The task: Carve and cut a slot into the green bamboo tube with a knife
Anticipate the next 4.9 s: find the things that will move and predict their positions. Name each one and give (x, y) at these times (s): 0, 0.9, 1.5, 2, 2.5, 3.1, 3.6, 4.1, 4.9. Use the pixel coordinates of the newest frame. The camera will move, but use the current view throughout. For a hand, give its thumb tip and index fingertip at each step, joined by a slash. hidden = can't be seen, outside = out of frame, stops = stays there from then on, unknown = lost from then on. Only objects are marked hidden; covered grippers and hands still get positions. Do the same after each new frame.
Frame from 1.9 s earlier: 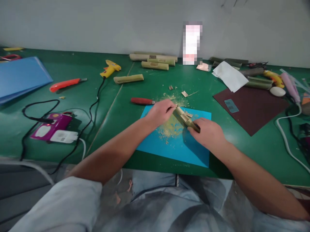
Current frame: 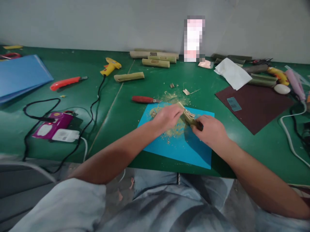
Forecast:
small thin metal blade: hidden (178, 116) (175, 109) (174, 108) (173, 108) (171, 105) (172, 106) (174, 109) (174, 108)
left hand: (180, 109)/(179, 112) (183, 112)/(183, 114) (179, 108)/(179, 110) (179, 109)/(179, 111) (177, 108)/(178, 106) (177, 105)/(178, 102) (177, 106)/(179, 105) (179, 108)/(181, 109) (178, 107)/(180, 109)

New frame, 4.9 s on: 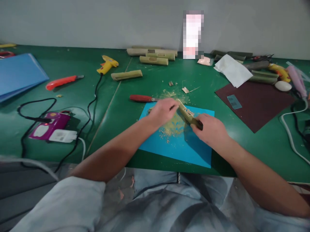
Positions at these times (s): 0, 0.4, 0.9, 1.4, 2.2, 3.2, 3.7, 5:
left hand: (177, 106)/(179, 108) (177, 106)/(178, 109) (177, 109)/(180, 107) (177, 106)/(180, 106) (175, 103)/(179, 101) (175, 105)/(178, 101) (177, 106)/(181, 105) (180, 111)/(185, 110)

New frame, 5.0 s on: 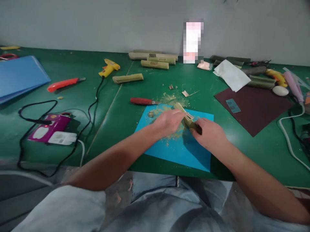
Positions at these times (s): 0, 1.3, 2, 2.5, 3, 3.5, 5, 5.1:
small thin metal blade: hidden (174, 114) (171, 108) (171, 110) (170, 110) (171, 110) (171, 111) (172, 112)
left hand: (180, 114)/(185, 112) (178, 110)/(182, 109) (174, 104)/(178, 104) (176, 107)/(178, 108) stops

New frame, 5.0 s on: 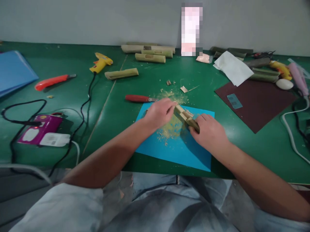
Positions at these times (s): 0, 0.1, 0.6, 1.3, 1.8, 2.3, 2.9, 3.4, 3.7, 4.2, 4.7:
small thin metal blade: (170, 110) (171, 110) (171, 112) (171, 109) (169, 108) (169, 108) (168, 108) (173, 114) (174, 117) (170, 113) (169, 111)

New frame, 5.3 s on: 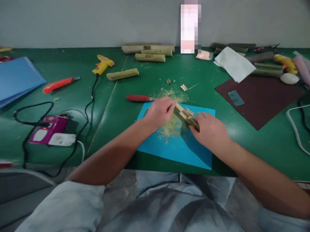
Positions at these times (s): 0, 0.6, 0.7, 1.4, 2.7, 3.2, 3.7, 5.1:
small thin metal blade: (170, 108) (170, 112) (167, 106) (168, 107) (168, 108) (168, 107) (167, 107) (161, 118)
left hand: (175, 107)/(177, 107) (174, 107)/(178, 107) (173, 107)/(176, 108) (175, 108)/(178, 107) (174, 108)/(177, 109) (174, 109)/(177, 109) (173, 108)/(176, 109) (170, 115)/(176, 115)
right hand: (192, 125)/(196, 125) (192, 125)/(195, 125) (192, 125)/(195, 125) (193, 123)/(196, 126) (192, 126)/(195, 126) (191, 126)/(195, 126) (192, 126)/(195, 126) (205, 121)/(197, 115)

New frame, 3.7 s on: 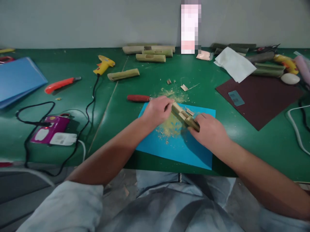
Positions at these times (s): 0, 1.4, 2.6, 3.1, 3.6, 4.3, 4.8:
green bamboo tube with a cut slot: (186, 117) (186, 122) (180, 123) stops
small thin metal blade: (167, 107) (161, 119) (163, 126) (168, 124) (166, 125) (169, 125) (165, 126)
left hand: (173, 108)/(176, 109) (170, 116)/(176, 115) (166, 129)/(172, 130) (167, 128)/(170, 131) (166, 129)/(170, 131) (170, 127)/(172, 131) (167, 128)/(169, 132)
right hand: (192, 126)/(195, 126) (205, 122)/(197, 115) (184, 124)/(186, 120) stops

